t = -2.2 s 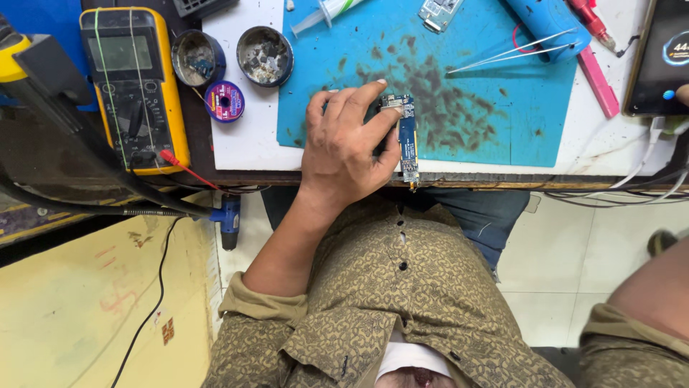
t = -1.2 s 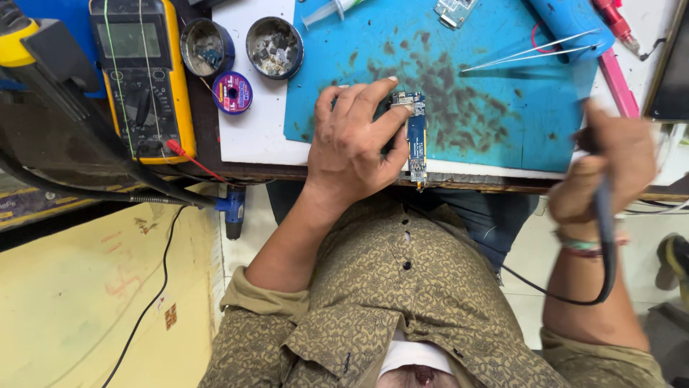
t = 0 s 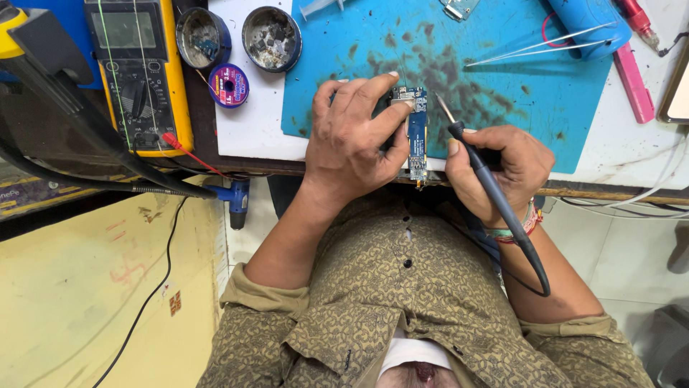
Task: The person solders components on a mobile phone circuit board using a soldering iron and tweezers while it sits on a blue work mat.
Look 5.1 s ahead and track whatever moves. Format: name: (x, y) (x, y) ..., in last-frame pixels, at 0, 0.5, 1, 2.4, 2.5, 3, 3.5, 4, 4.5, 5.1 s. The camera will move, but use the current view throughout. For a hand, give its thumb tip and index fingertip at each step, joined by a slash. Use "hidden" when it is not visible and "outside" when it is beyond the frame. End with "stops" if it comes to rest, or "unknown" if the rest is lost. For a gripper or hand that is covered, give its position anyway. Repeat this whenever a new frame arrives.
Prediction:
dark blue soldering iron: (491, 188) (491, 185) (581, 178) (496, 178) (462, 180) (478, 187) (546, 190) (607, 194) (671, 197) (482, 202)
left hand: (404, 124)/(407, 104) (405, 125)/(407, 103) (406, 125)/(408, 103) (421, 142)/(418, 113) (423, 148)/(418, 117) (423, 139)/(415, 125) (419, 133)/(406, 111) (419, 135)/(406, 113) (417, 133)/(408, 111) (407, 132)/(407, 109)
right hand: (455, 140)/(472, 137) (458, 140)/(474, 134) (576, 102)/(590, 82) (463, 134)/(478, 131) (424, 147)/(434, 139) (443, 150)/(453, 143) (656, 67)/(662, 71) (652, 78)/(659, 77) (627, 102)/(645, 88) (440, 154)/(455, 147)

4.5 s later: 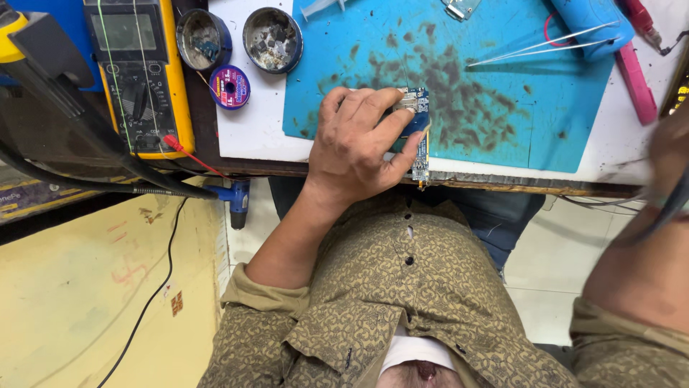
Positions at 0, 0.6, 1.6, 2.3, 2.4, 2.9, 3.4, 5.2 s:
dark blue soldering iron: (678, 196) (483, 203) stops
right hand: (632, 99)/(651, 85) (441, 155)/(456, 148) (436, 155)/(448, 148) stops

